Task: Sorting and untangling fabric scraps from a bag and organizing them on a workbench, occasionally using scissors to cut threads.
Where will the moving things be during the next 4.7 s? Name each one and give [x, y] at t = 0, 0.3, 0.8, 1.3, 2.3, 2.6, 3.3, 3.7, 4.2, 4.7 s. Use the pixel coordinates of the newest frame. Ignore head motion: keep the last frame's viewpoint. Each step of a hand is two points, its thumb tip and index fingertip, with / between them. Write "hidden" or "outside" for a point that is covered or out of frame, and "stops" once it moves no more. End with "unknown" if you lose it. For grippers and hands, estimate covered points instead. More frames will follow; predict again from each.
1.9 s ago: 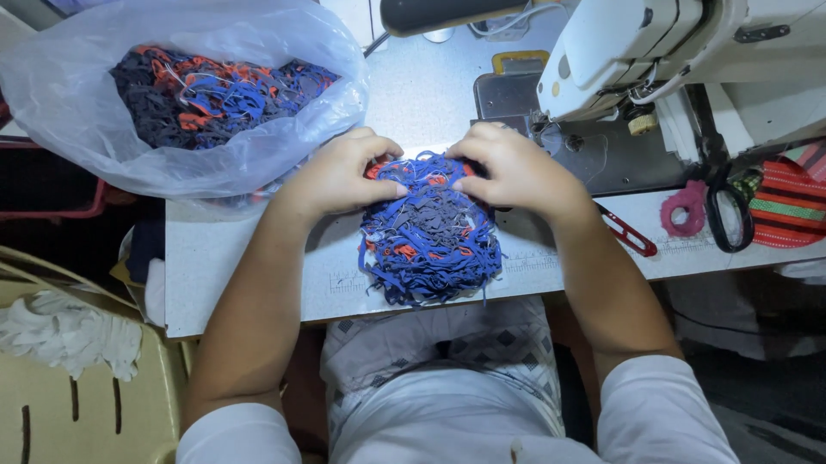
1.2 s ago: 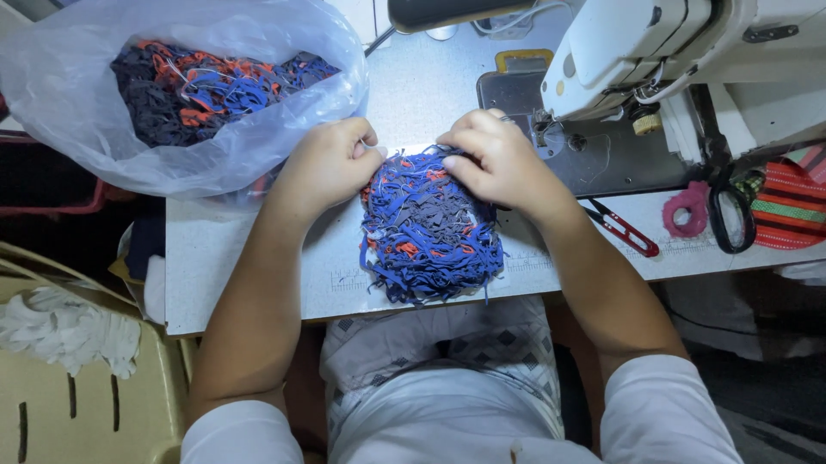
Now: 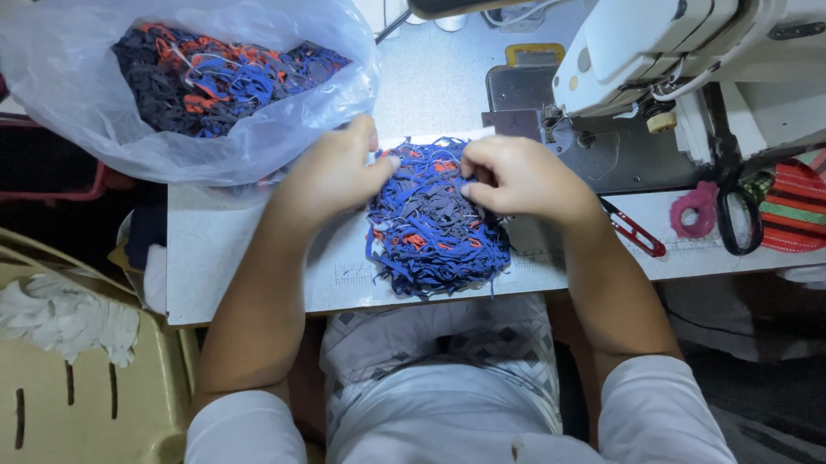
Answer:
pile of blue, grey and orange fabric scraps: [436, 219] [437, 225] [439, 219] [442, 228] [442, 219] [442, 214] [443, 216] [441, 212] [446, 245] [446, 245]
left hand: [384, 166]/[372, 154] [358, 218]/[360, 202] [362, 230]/[362, 212] [385, 250]/[389, 224] [461, 287]/[441, 244] [416, 260]/[429, 252] [463, 274]/[453, 217] [484, 255]/[478, 207] [323, 201]/[346, 143] [308, 211]/[340, 142]
right hand: [470, 192]/[471, 179] [460, 211]/[464, 196] [417, 265]/[406, 250] [410, 269]/[410, 257] [466, 259]/[458, 241] [472, 267]/[456, 256] [486, 254]/[477, 241] [497, 249]/[487, 250] [557, 184]/[524, 132] [566, 167]/[499, 116]

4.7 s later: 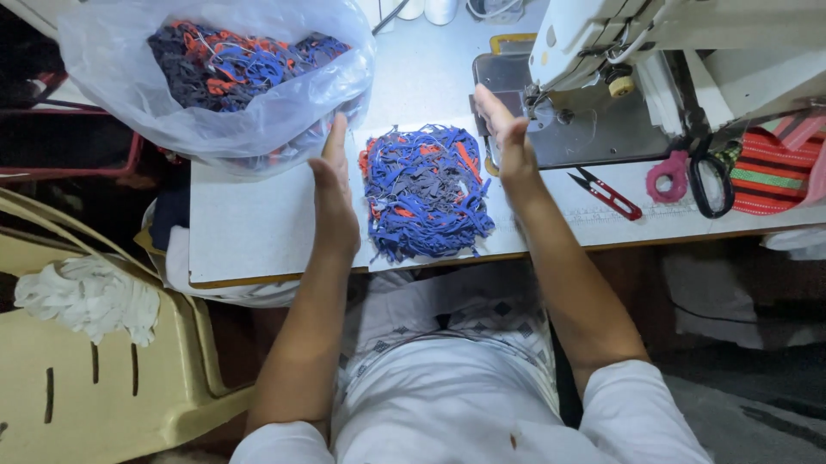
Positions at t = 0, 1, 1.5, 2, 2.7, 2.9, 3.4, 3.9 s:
pile of blue, grey and orange fabric scraps: [425, 193] [418, 198] [415, 201] stops
left hand: [307, 158]/[336, 111] [395, 138]/[388, 108] [306, 106]/[356, 91] [348, 250]/[342, 242] [348, 157]/[375, 143] [343, 152]/[375, 146] [367, 151]/[374, 132] [212, 44]/[215, 36]
right hand: [531, 123]/[477, 89] [418, 152]/[405, 123] [406, 180]/[396, 146] [379, 209]/[377, 163] [416, 181]/[408, 138] [405, 193]/[394, 158] [392, 174]/[386, 141] [438, 131]/[428, 109]

